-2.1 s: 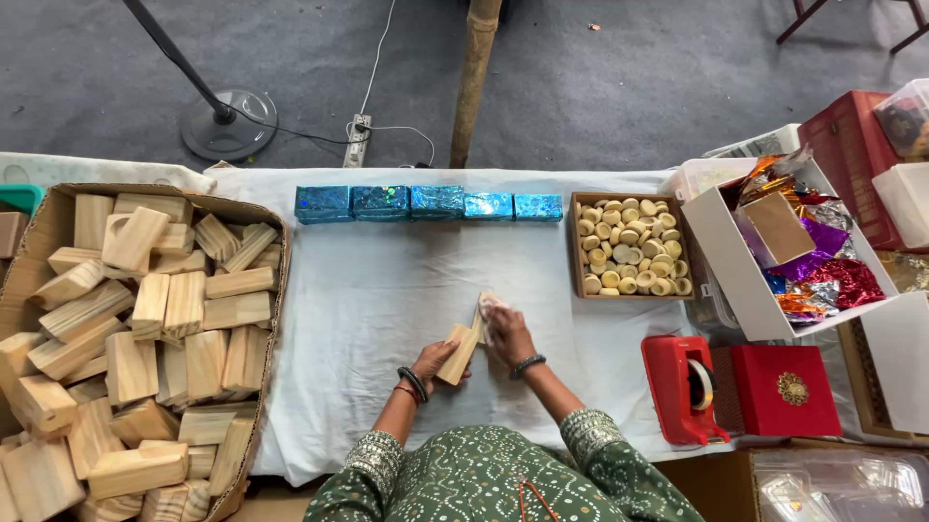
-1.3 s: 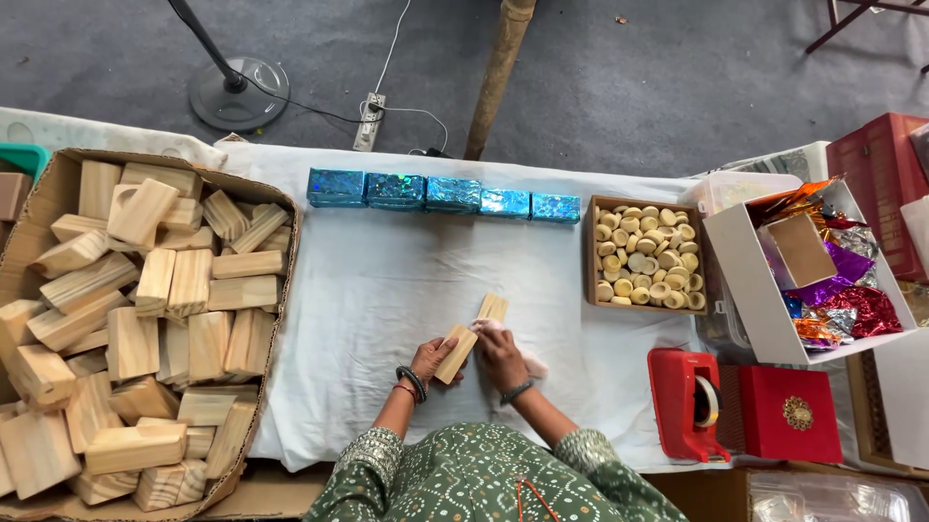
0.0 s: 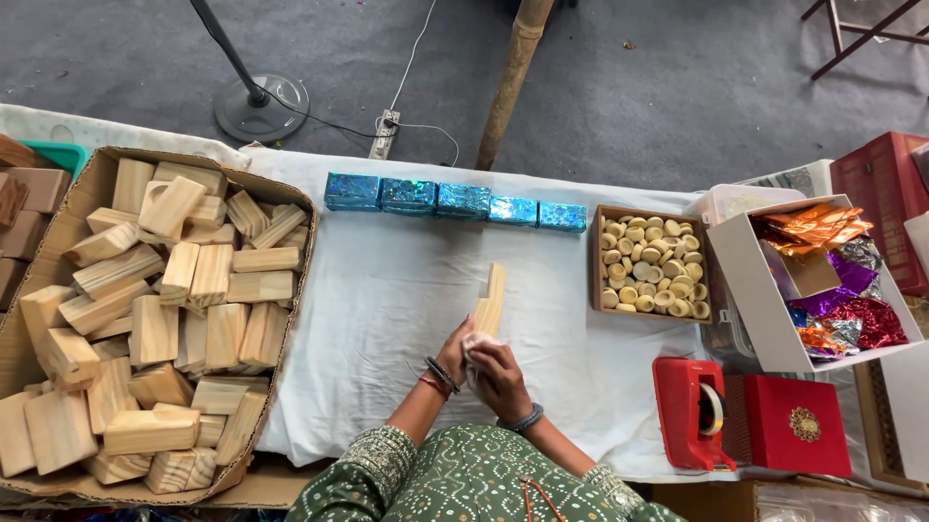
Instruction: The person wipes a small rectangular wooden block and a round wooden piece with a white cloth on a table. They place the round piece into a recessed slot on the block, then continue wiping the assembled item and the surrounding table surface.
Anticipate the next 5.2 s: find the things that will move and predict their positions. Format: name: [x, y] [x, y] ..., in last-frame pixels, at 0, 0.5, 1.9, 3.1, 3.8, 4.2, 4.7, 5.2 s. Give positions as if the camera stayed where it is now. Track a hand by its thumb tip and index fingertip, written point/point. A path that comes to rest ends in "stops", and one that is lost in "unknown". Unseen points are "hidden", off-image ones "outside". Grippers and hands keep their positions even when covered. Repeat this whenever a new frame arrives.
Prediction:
wooden two-slot box with swivel lid: [485, 319] [487, 319] [494, 316] [480, 336] [463, 344] stops
pinkish white wiping cloth: [476, 345] [503, 351] [493, 358] [517, 354] [517, 398] stops
left hand: [467, 314]/[492, 323] [459, 311]/[492, 316] [480, 319]/[500, 321] [472, 360]/[466, 311] [454, 363]/[446, 331] stops
right hand: [477, 369]/[470, 352] [481, 371]/[474, 353] [491, 359]/[498, 331] [512, 344]/[515, 326] [481, 348]/[475, 344] stops

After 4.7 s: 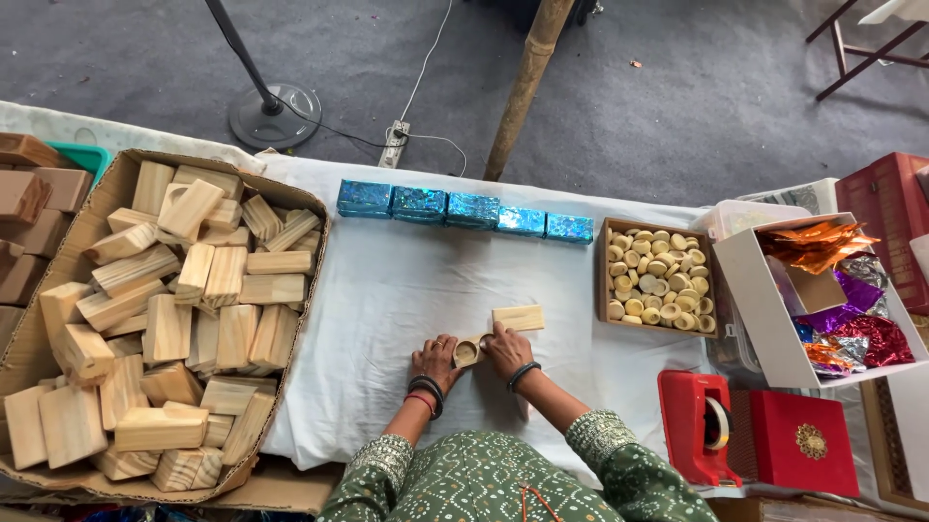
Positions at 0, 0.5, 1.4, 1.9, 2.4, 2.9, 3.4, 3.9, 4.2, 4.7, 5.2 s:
wooden two-slot box with swivel lid: [470, 351] [470, 350] [470, 351] [471, 337] [479, 322] [480, 315] [480, 321] [493, 317] [474, 336] [486, 330] [485, 345]
pinkish white wiping cloth: [521, 403] [521, 403] [521, 403] [493, 378] [464, 394] [477, 389] [483, 378] [508, 361] [499, 376] [491, 342] [516, 350]
left hand: [460, 371]/[455, 339] [462, 370]/[457, 338] [461, 369]/[456, 336] [471, 344]/[458, 311] [474, 308]/[491, 319] [469, 306]/[488, 316] [472, 308]/[495, 318] [485, 321]/[490, 297] [465, 313]/[480, 334] [464, 311]/[493, 338] [482, 318]/[495, 343]
right hand: [490, 350]/[490, 345] [484, 349]/[484, 347] [489, 355]/[484, 346] [475, 354]/[488, 356] [480, 356]/[478, 342] [489, 356]/[483, 345] [495, 330]/[494, 315] [510, 324]/[497, 315] [503, 346]/[496, 334] [475, 354]/[471, 340] [525, 322]/[516, 307]

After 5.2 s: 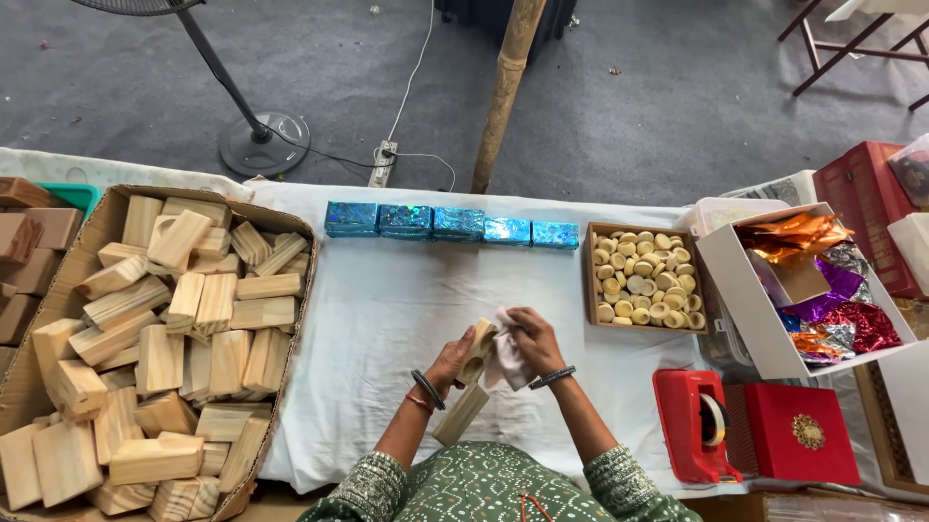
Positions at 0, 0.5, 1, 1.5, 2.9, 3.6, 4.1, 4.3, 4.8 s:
wooden two-slot box with swivel lid: [476, 352] [473, 347] [481, 353] [474, 336] [492, 341] [502, 332] [488, 324] [485, 333] [502, 346]
pinkish white wiping cloth: [507, 355] [505, 365] [505, 400] [505, 372] [515, 352] [501, 385] [489, 368] [496, 378] [492, 401]
left hand: [471, 326]/[487, 349] [465, 318]/[484, 338] [479, 327]/[495, 337] [468, 323]/[477, 317] [482, 315]/[501, 314] [499, 332]/[499, 312] [477, 315]/[497, 312] [475, 318]/[494, 314] [507, 337]/[507, 333]
right hand: [514, 326]/[504, 313] [512, 347]/[511, 330] [496, 355]/[493, 342] [510, 345]/[504, 334] [522, 342]/[521, 318] [506, 348]/[497, 338] [494, 358]/[493, 343] [505, 356]/[501, 343] [495, 378]/[490, 360]

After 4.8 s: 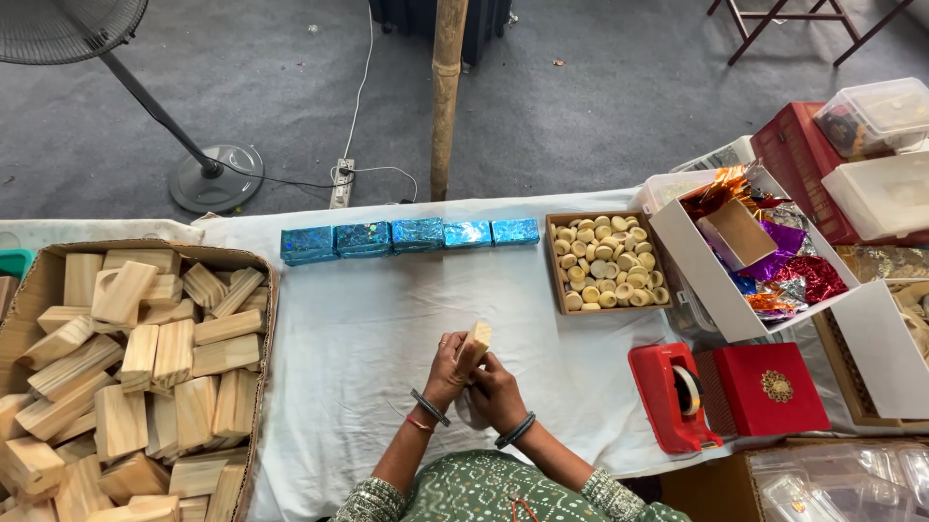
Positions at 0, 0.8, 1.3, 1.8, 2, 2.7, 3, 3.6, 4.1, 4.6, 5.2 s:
wooden two-slot box with swivel lid: [472, 351] [467, 350] [451, 335] [441, 335] [459, 337] [468, 364] [480, 364] [479, 350] [477, 342] [486, 349] [456, 332]
pinkish white wiping cloth: [470, 407] [474, 409] [489, 371] [485, 394] [468, 350] [520, 346] [491, 339] [499, 341] [496, 389] [502, 371] [546, 374]
left hand: [474, 342]/[477, 337] [465, 343]/[473, 335] [434, 321]/[449, 318] [429, 317]/[434, 311] [442, 329]/[479, 326] [484, 374]/[478, 341] [486, 374]/[491, 351] [474, 335]/[486, 339] [480, 350]/[473, 321] [494, 358]/[483, 338] [444, 337]/[425, 332]
right hand: [470, 383]/[462, 366] [469, 376]/[463, 366] [499, 344]/[495, 329] [483, 383]/[478, 364] [468, 357]/[470, 338] [481, 361]/[474, 344] [498, 329]/[483, 326] [487, 351]/[491, 339] [485, 355]/[476, 346] [493, 366]/[487, 360] [538, 368]/[538, 358]

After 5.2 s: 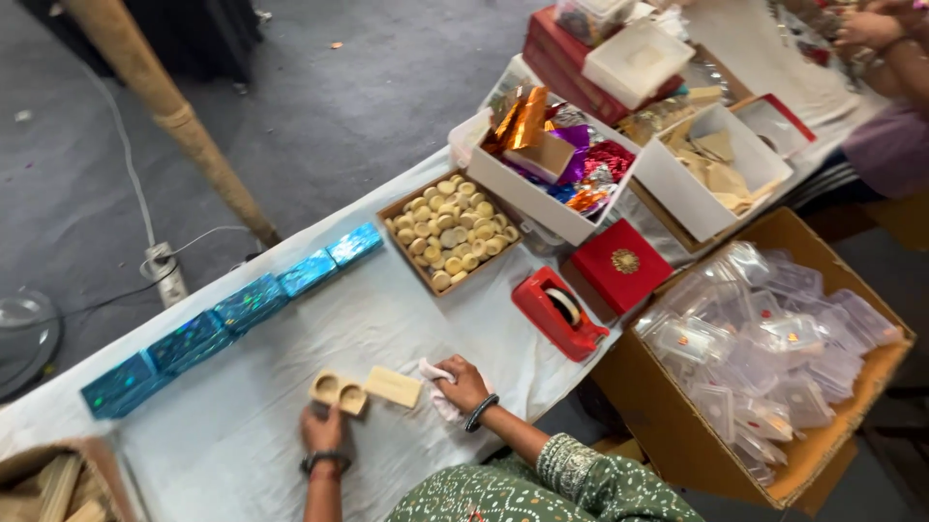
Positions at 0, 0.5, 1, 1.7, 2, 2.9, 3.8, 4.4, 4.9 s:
wooden two-slot box with swivel lid: [341, 393] [340, 404] [340, 404] [325, 414] [326, 410] [328, 412] [327, 430] [325, 432] [318, 430]
pinkish white wiping cloth: [438, 389] [446, 362] [443, 400] stops
right hand: [437, 378]/[433, 368] [438, 378]/[436, 339] [434, 471]/[426, 434] [377, 408]/[364, 373] [378, 410]/[363, 370] [383, 375]/[356, 348] [349, 412]/[339, 407] [361, 413]/[345, 399] [340, 439]/[329, 437]

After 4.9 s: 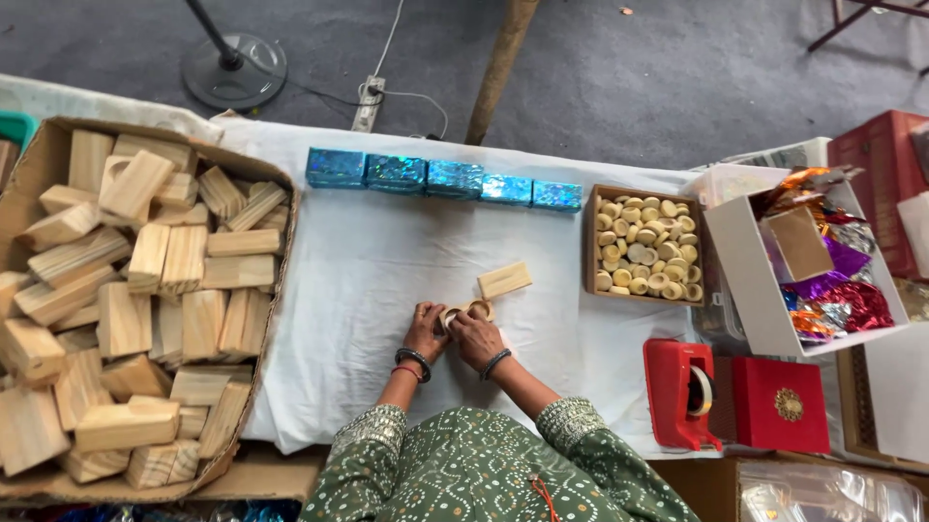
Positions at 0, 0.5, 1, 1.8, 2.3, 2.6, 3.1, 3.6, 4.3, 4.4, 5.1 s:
wooden two-slot box with swivel lid: [463, 315] [462, 311] [472, 298] stops
pinkish white wiping cloth: [508, 360] [559, 340] [574, 333] [574, 333] [574, 333] [563, 329] [566, 332] [587, 325] [528, 324] [522, 323] [547, 320]
small round wooden piece: hidden hidden hidden [501, 321] [494, 340] [502, 345] [530, 342] [529, 347] [528, 355] stops
left hand: [452, 333]/[447, 307] [440, 331]/[441, 296] [428, 331]/[418, 315] [493, 319]/[512, 326] [489, 335]/[505, 328] [481, 324]/[492, 333] [538, 355]/[531, 317] [570, 376]/[575, 326] [474, 345]/[472, 349] [468, 342]/[468, 346] [456, 332]/[457, 335]
right hand: [458, 333]/[453, 324] [546, 340]/[551, 317] [640, 282]/[644, 266] [507, 328]/[513, 318] [494, 351]/[500, 344] [550, 332]/[569, 314] [582, 337]/[580, 332] [598, 334]/[586, 317] [585, 328]/[599, 320] [567, 324]/[597, 310] [632, 309]/[642, 312]

